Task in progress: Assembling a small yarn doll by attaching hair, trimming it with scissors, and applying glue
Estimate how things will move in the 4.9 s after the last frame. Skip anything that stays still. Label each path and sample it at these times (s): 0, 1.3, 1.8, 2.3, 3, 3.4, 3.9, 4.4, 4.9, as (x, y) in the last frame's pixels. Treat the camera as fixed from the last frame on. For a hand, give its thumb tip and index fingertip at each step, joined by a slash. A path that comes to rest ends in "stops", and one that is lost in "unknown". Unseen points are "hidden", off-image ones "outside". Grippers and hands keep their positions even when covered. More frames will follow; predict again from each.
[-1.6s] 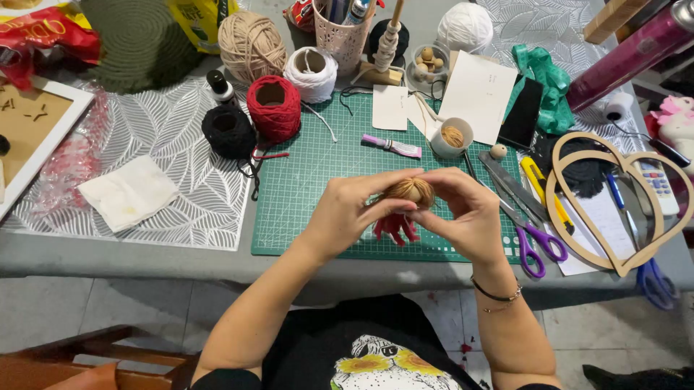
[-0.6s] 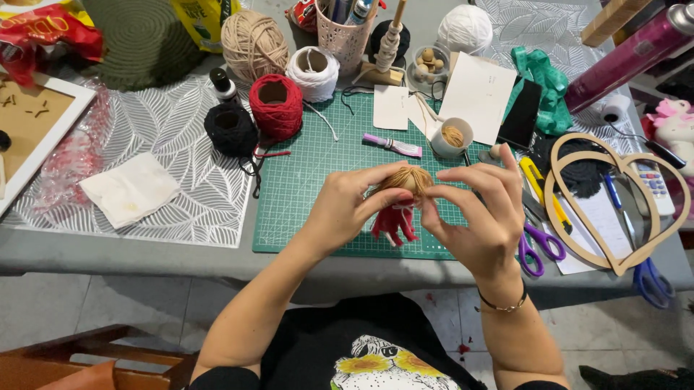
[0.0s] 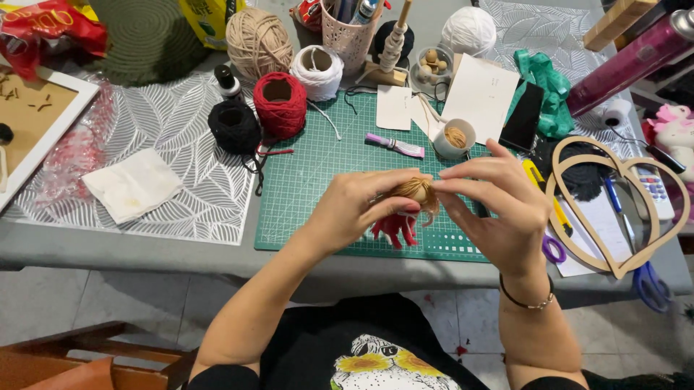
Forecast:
left hand: (413, 206)/(424, 177) (421, 207)/(432, 182) (416, 197)/(428, 171) (416, 196)/(430, 171) (425, 192)/(441, 166) (420, 190)/(436, 166) (425, 191)/(444, 168) (411, 195)/(443, 182) (414, 191)/(438, 171)
right hand: (441, 189)/(439, 186) (436, 204)/(441, 200) (437, 211)/(451, 202) (429, 195)/(446, 195) (424, 190)/(434, 197) (421, 217)/(424, 211) (437, 194)/(433, 193) (438, 215)/(441, 203) (440, 209)/(438, 205)

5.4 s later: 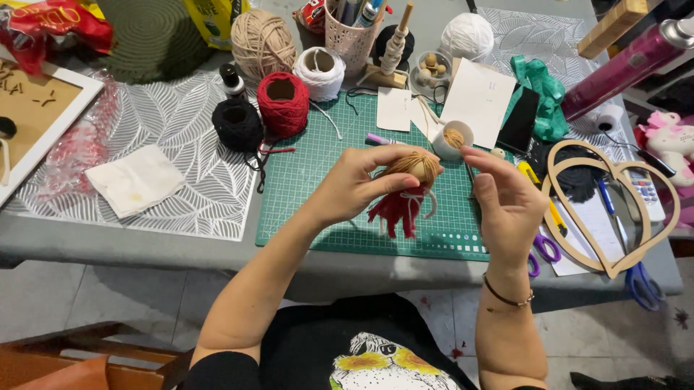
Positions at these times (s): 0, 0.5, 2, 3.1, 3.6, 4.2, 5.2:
small yarn doll with tan hair and red dress: (406, 193) (404, 196) (421, 185) stops
left hand: (418, 181)/(431, 152) (418, 191)/(408, 165) (417, 189)/(427, 180) (426, 168)/(433, 156) (408, 169)/(415, 167) (425, 178)/(439, 157) (431, 196)/(420, 165)
right hand: (477, 173)/(468, 157) (412, 190)/(426, 157) (424, 181)/(428, 150) (426, 183)/(431, 154) (423, 185)/(428, 156) (421, 184)/(425, 156) (415, 188)/(428, 164)

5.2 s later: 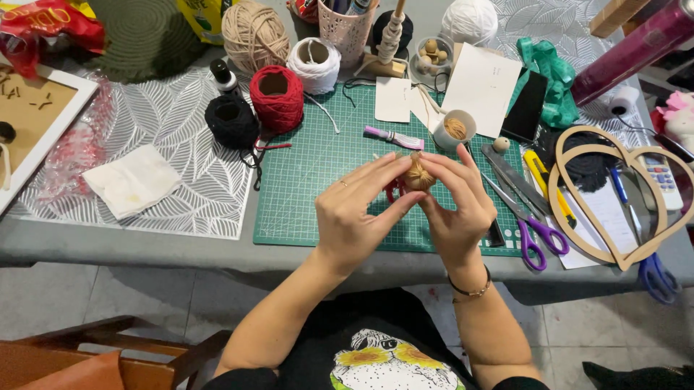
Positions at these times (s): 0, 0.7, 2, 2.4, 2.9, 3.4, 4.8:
small yarn doll with tan hair and red dress: (411, 181) (401, 197) (406, 197) (397, 200) (385, 195) (393, 180) (416, 180)
left hand: (425, 192)/(413, 160) (412, 201)/(404, 170) (410, 205)/(409, 177) (403, 198)/(402, 170) (375, 163)/(407, 156) (383, 141)/(424, 146) (427, 169)/(440, 150)
right hand: (409, 184)/(423, 158) (393, 214)/(419, 167) (416, 188)/(419, 187) (445, 190)/(443, 183) (421, 245)/(411, 238) (413, 276)/(376, 224) (415, 175)/(459, 124)

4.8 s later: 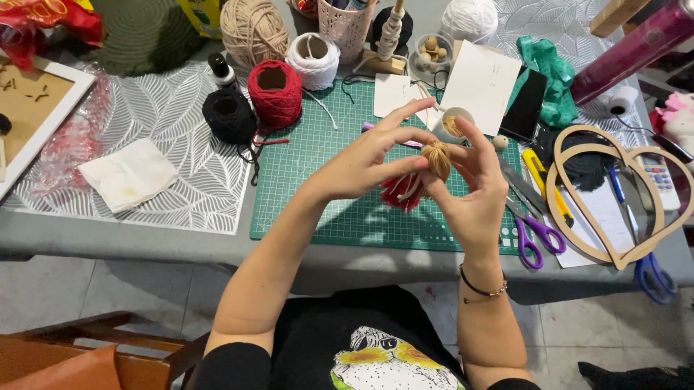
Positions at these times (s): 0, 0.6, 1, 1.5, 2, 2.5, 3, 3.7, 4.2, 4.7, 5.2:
small yarn doll with tan hair and red dress: (416, 175) (426, 173) (429, 164) (423, 171) (414, 178) (394, 184) (385, 201) (347, 213) (356, 204) (357, 200) (358, 213)
left hand: (427, 164)/(441, 145) (437, 159)/(452, 141) (434, 155)/(448, 134) (429, 155)/(446, 139) (415, 165)/(435, 152) (403, 165)/(419, 143) (396, 213)/(399, 161) (355, 223)/(348, 215) (357, 202)/(359, 174) (359, 207)/(357, 178) (349, 210)/(363, 183)
right hand: (416, 171)/(461, 119) (429, 166)/(464, 130) (436, 161)/(464, 127) (432, 177)/(449, 134) (428, 195)/(427, 149) (408, 189)/(407, 141) (393, 203)/(392, 146) (379, 235)/(362, 179) (386, 197)/(363, 164) (371, 214)/(366, 197) (368, 212)/(364, 219)

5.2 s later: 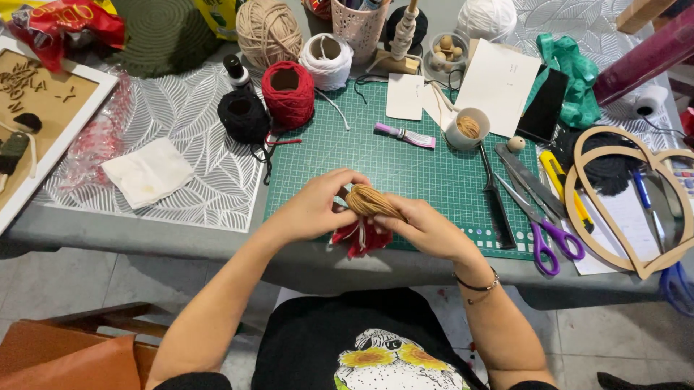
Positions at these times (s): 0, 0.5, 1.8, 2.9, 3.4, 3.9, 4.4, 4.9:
small yarn doll with tan hair and red dress: (365, 216) (361, 221) (377, 216) (378, 220) (381, 219) (377, 217) (375, 208) (374, 207)
black tail comb: (494, 202) (494, 202) (494, 202) (494, 202) (517, 203) (487, 251) (422, 239) (389, 219)
left hand: (357, 213)/(371, 186) (353, 237)/(361, 216) (367, 221)/(365, 235) (379, 236)/(367, 226) (380, 236)/(349, 219) (383, 229)/(350, 213) (355, 237)/(347, 218) (364, 238)/(365, 226)
right hand: (376, 216)/(371, 222) (372, 223)/(372, 226) (370, 253)/(365, 208) (456, 206)/(457, 191) (506, 232)/(517, 207) (492, 255)/(493, 248) (435, 257)/(437, 241) (402, 227)/(398, 219)

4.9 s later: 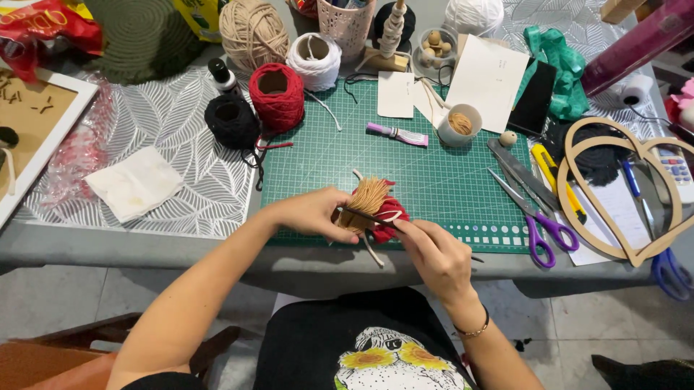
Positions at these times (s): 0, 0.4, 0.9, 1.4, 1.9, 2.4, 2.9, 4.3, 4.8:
small yarn doll with tan hair and red dress: (371, 210) (372, 218) (374, 218) (377, 214) (388, 223) (385, 229) (383, 231) (350, 229) (394, 200)
black tail comb: (388, 224) (401, 211) (424, 189) (489, 186) stops
left hand: (362, 243)/(362, 230) (372, 236)/(366, 242) (367, 244)/(368, 245) (373, 235)/(369, 242) (373, 249)/(372, 250) (375, 256)/(367, 266) (376, 269)/(363, 253) (389, 218)/(382, 230) (424, 162)/(432, 181)
right hand: (400, 230)/(396, 222) (410, 215)/(406, 210) (433, 199)/(429, 190) (414, 253)/(401, 229) (377, 273)/(365, 228) (391, 262)/(379, 202) (395, 259)/(386, 206) (436, 243)/(462, 205) (384, 217)/(400, 201)

